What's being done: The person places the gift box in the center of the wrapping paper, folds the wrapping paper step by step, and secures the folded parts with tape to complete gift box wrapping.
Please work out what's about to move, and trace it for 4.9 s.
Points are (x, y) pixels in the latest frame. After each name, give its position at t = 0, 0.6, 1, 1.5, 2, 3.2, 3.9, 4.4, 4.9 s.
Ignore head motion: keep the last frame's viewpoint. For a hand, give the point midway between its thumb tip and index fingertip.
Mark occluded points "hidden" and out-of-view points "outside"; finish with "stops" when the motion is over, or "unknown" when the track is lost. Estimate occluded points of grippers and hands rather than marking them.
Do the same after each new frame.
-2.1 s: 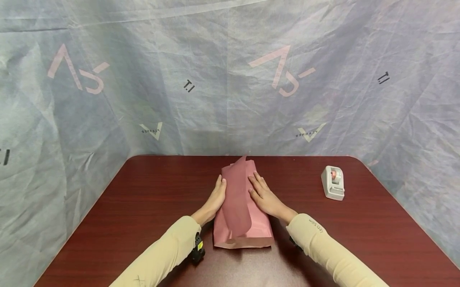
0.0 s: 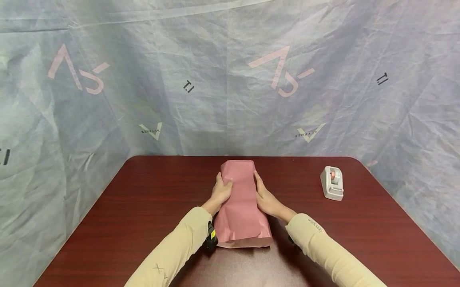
left hand: (226, 175) (225, 175) (225, 185) (225, 197) (226, 204) (225, 188) (226, 186) (233, 180) (240, 186)

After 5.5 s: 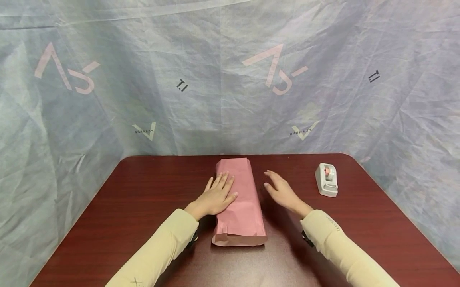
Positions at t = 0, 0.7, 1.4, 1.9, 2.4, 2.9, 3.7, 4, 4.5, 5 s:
right hand: (266, 178) (330, 178) (334, 190) (333, 186) (333, 187) (333, 186) (342, 181) (338, 183) stops

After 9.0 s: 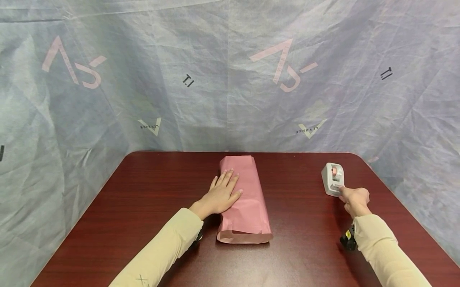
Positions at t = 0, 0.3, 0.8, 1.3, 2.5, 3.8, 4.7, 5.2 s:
piece of clear tape: hidden hidden hidden (338, 187) (337, 176) (257, 182) (255, 184) (255, 185)
right hand: (348, 190) (342, 191) (343, 192) (342, 193) (338, 177) (257, 183) stops

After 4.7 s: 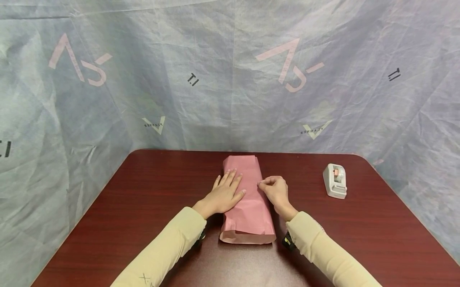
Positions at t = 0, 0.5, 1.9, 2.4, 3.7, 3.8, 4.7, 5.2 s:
right hand: (259, 184) (262, 183) (257, 182) (256, 183) (255, 183) (256, 183) (256, 183) (253, 191)

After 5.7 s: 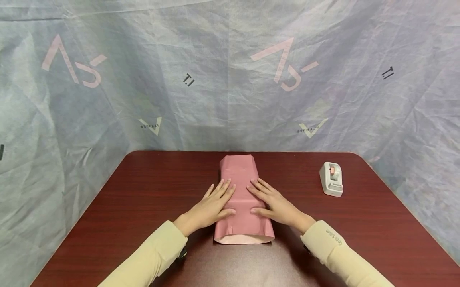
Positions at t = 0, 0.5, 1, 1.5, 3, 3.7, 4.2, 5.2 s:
right hand: (251, 200) (250, 199) (249, 197) (250, 196) (257, 193) (264, 216) (264, 223) (264, 212)

